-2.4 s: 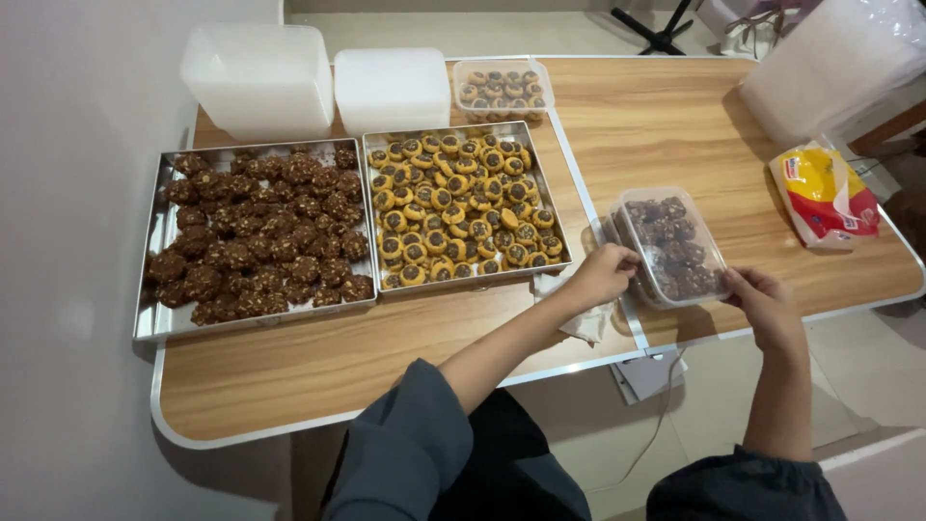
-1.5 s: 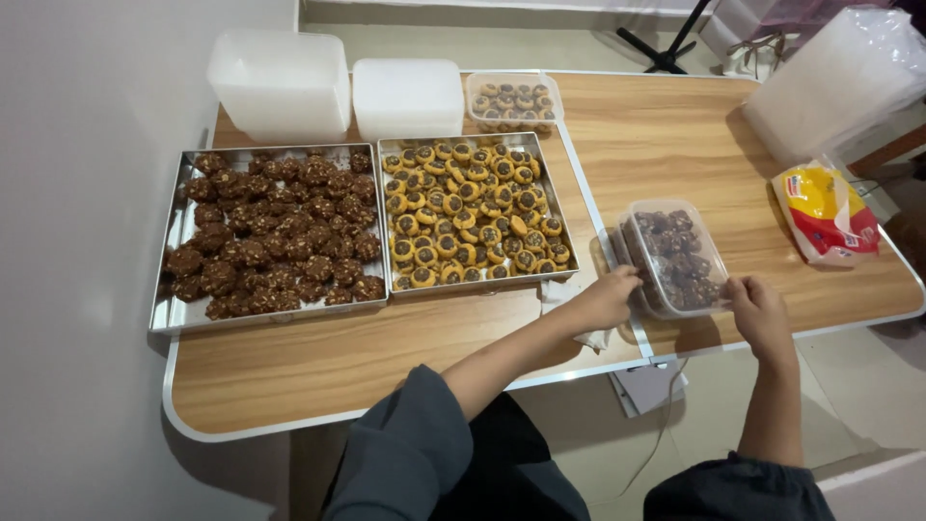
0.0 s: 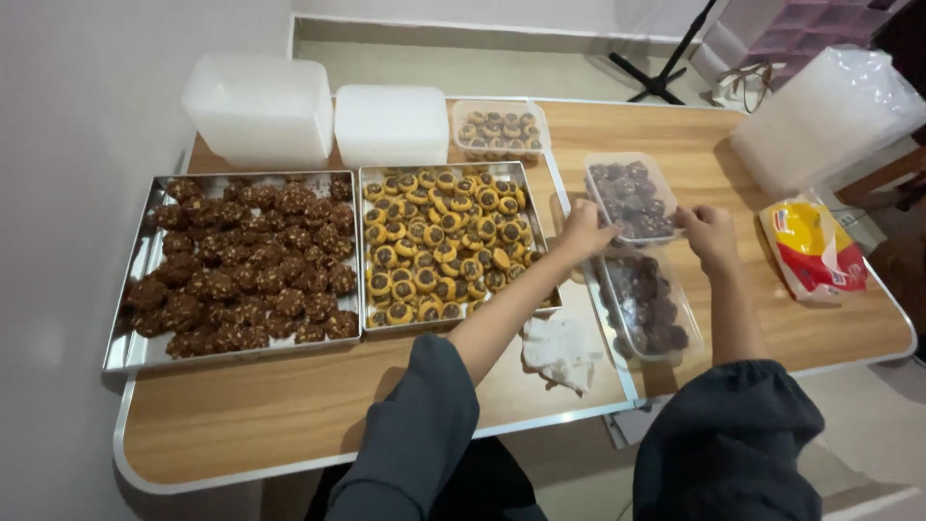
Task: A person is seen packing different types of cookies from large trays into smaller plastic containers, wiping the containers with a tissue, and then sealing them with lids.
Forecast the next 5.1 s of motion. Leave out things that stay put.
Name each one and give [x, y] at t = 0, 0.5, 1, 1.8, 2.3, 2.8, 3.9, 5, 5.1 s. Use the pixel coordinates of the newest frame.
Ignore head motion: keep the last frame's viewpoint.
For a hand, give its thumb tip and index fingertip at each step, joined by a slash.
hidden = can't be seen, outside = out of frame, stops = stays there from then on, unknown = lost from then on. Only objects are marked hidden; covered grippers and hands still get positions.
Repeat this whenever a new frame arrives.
clear plastic container of chocolate cookies: [631, 198] [614, 201] [615, 208] [620, 219] stops
clear plastic container of chocolate cookies: [647, 302] [647, 302] [647, 302] [647, 302] [663, 327] [670, 332] [671, 328] [687, 305] [685, 313]
left hand: [621, 233]/[607, 222] [601, 235]/[583, 222] [611, 241]/[587, 216] [619, 253]/[606, 235] [602, 274]/[613, 245] [598, 261]/[613, 251] [586, 263]/[612, 245] [589, 264]/[611, 246] [578, 268]/[611, 244]
right hand: [679, 208]/[677, 218] [654, 212]/[653, 220] [654, 224]/[656, 229] [662, 240]/[666, 242] [665, 274]/[667, 271] [695, 299]/[694, 312] [691, 306]/[698, 312] [722, 323]/[723, 328] [724, 327]/[719, 330]

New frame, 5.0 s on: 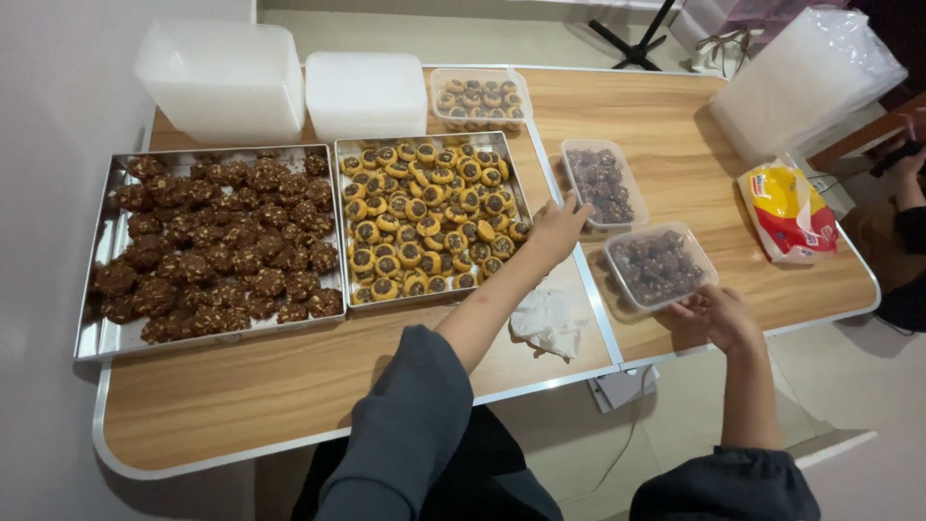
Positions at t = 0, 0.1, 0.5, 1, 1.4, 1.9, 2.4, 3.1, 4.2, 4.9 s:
clear plastic container of chocolate cookies: [660, 266] [658, 274] [652, 293] [637, 285] [634, 286] [636, 285] [638, 285] [646, 285] stops
left hand: [566, 230]/[587, 212] [555, 235]/[587, 210] [551, 236]/[587, 211] [556, 238]/[591, 212] [570, 239]/[589, 215] [566, 241]/[590, 215] [534, 316]/[554, 296] [260, 393]/[284, 362] [259, 397]/[280, 365] [265, 392]/[279, 361]
right hand: [694, 284]/[694, 288] [695, 287]/[691, 291] [682, 269]/[671, 274] [664, 259]/[656, 268] [663, 258]/[655, 258] [668, 258]/[658, 255] [669, 254]/[662, 254] [598, 230]/[605, 223] [640, 287]/[678, 273] [443, 227]/[424, 221]

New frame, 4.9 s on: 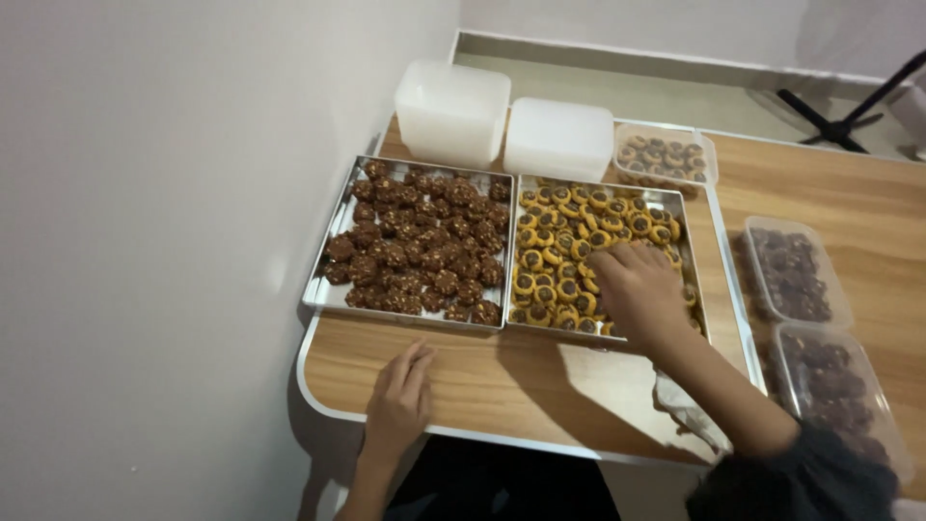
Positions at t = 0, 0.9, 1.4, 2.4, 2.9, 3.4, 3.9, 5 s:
empty clear plastic container: hidden hidden [452, 92] [458, 350] [457, 390] [481, 398] stops
crumpled white tissue: [686, 411] [686, 411] [686, 411] [686, 411] [681, 396] [515, 373] [469, 386] [475, 452]
left hand: [417, 375]/[433, 352] [402, 181]/[404, 171] [413, 125]/[422, 101] [443, 418]/[405, 295] [409, 401]/[460, 322] [436, 394]/[480, 333] [436, 398]/[485, 341] [480, 422]/[462, 347]
right hand: [605, 272]/[588, 262] [479, 126]/[483, 122] [480, 107]/[482, 107] [516, 423]/[514, 414] [649, 419]/[692, 396] [538, 404]/[538, 383] [474, 434]/[452, 406] [513, 471]/[468, 443]

